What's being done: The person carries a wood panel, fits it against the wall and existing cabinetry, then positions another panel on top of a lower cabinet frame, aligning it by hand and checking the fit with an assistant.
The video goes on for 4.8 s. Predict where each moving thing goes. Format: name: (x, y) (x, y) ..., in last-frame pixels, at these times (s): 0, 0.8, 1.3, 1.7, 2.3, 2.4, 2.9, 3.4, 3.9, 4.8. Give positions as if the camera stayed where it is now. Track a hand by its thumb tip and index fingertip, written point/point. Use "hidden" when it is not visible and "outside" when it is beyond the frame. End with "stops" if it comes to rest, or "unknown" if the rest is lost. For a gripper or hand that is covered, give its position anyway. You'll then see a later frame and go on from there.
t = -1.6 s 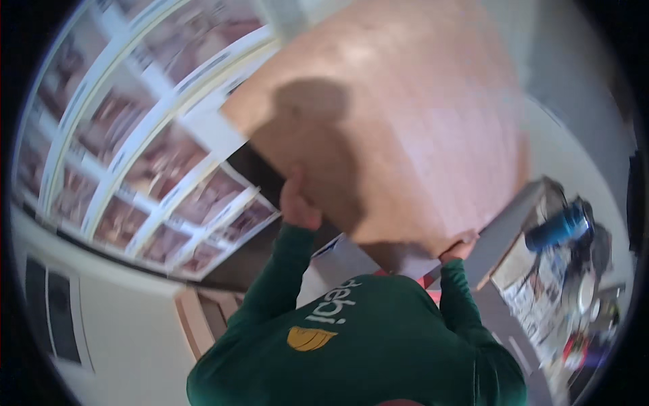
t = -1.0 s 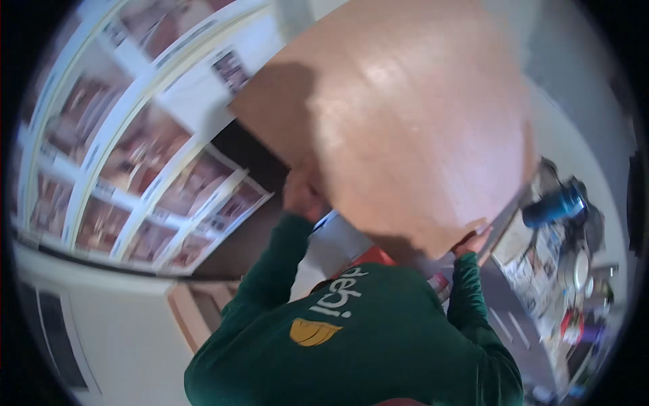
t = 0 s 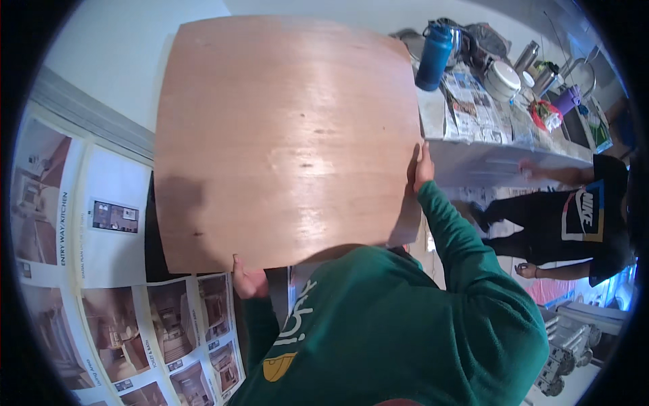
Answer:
plywood panel: (289, 142) (311, 154) (316, 152) (324, 147) (337, 143) (340, 141) (337, 135) (332, 118) (326, 113) (327, 113)
left hand: (237, 258)/(241, 240) (254, 251)/(264, 239) (264, 247)/(270, 235) (277, 237)/(280, 225) (295, 218)/(297, 211) (296, 218)/(298, 211) (291, 205)/(292, 200) (277, 187)/(277, 182) (263, 172)/(269, 166) (262, 170)/(271, 165)
right hand: (428, 144)/(418, 155) (434, 139)/(427, 156) (430, 140)/(430, 154) (447, 132)/(437, 136) (451, 111)/(445, 116) (450, 112)/(446, 115) (446, 106)/(443, 115) (430, 95)/(431, 115) (414, 91)/(418, 111) (394, 162)/(382, 140)

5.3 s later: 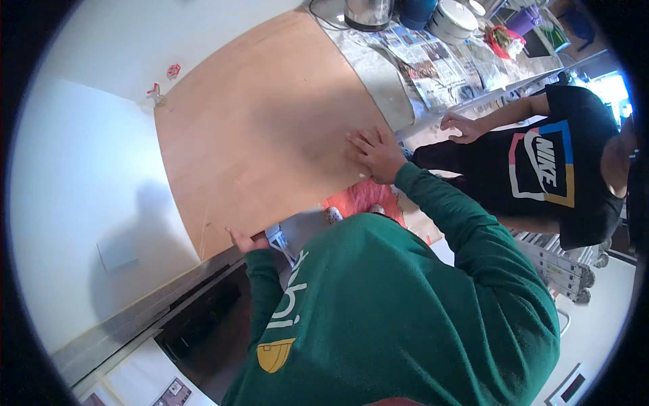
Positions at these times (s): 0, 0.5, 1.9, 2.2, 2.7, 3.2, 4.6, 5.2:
plywood panel: (266, 127) (260, 127) (255, 119) stops
left hand: (227, 228)/(236, 214) (226, 226)/(242, 219) (317, 38)/(301, 24) (296, 106)/(272, 88) (238, 145)/(210, 138) (219, 147)/(196, 139) (386, 159)/(386, 131) (377, 168)/(361, 132)
right hand: (370, 173)/(344, 154) (365, 171)/(346, 149) (320, 104)/(336, 70) (326, 105)/(341, 71) (323, 107)/(335, 77) (338, 201)/(330, 169) (390, 259)/(394, 255) (400, 267)/(404, 262)

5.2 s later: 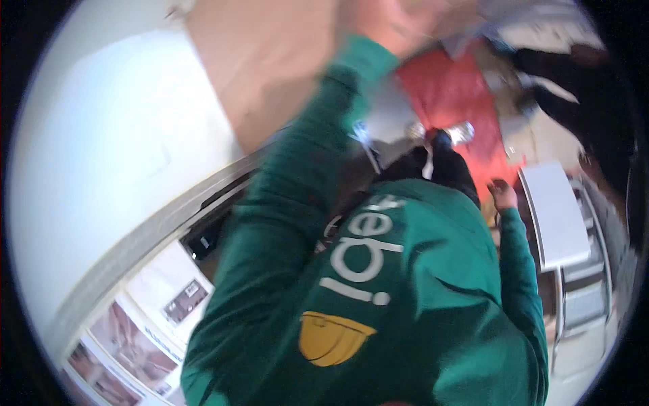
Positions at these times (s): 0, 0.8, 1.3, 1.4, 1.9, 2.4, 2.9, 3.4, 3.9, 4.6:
left hand: (434, 19)/outside (346, 99)/(298, 72) (345, 89)/(302, 54) (359, 84)/(313, 42) (399, 50)/outside (405, 53)/outside outside outside outside outside
right hand: (487, 181)/(494, 177) (487, 168)/(493, 162) (493, 206)/(500, 205) (492, 206)/(499, 205) (513, 200)/(516, 200) (496, 99)/(496, 89) (467, 21)/(450, 32) (465, 16)/(454, 29) (463, 12)/(458, 31) outside

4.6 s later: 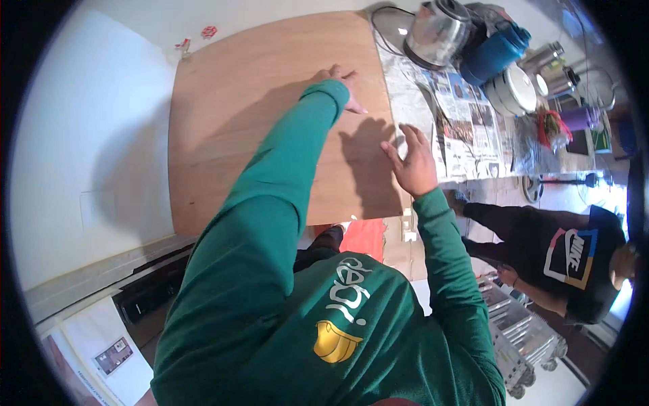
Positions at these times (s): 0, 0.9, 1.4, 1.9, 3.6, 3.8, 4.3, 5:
left hand: (362, 112)/(353, 73) (358, 111)/(353, 73) (264, 223)/(240, 210) (215, 233)/(205, 235) (184, 211)/(179, 214) (184, 211)/(180, 213) (184, 217)/(179, 218) (359, 289)/(354, 286)
right hand: (382, 147)/(404, 131) (362, 105)/(371, 82) (364, 93)/(369, 77) (372, 77)/(374, 63) (384, 60)/(390, 58) (384, 62)/(391, 57) (393, 56)/(399, 47) (385, 70)/(387, 61)

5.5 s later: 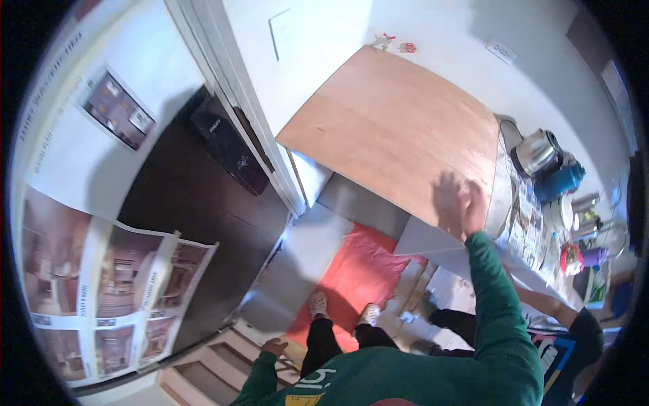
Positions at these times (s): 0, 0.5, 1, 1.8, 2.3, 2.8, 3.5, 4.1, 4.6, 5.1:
left hand: (289, 343)/(282, 338) (263, 295)/(258, 291) (265, 312)/(260, 305) (260, 314)/(256, 303) (261, 313)/(257, 304) (265, 315)/(262, 308) stops
right hand: (463, 198)/(468, 189) (406, 350)/(407, 340) (380, 335)/(386, 332) stops

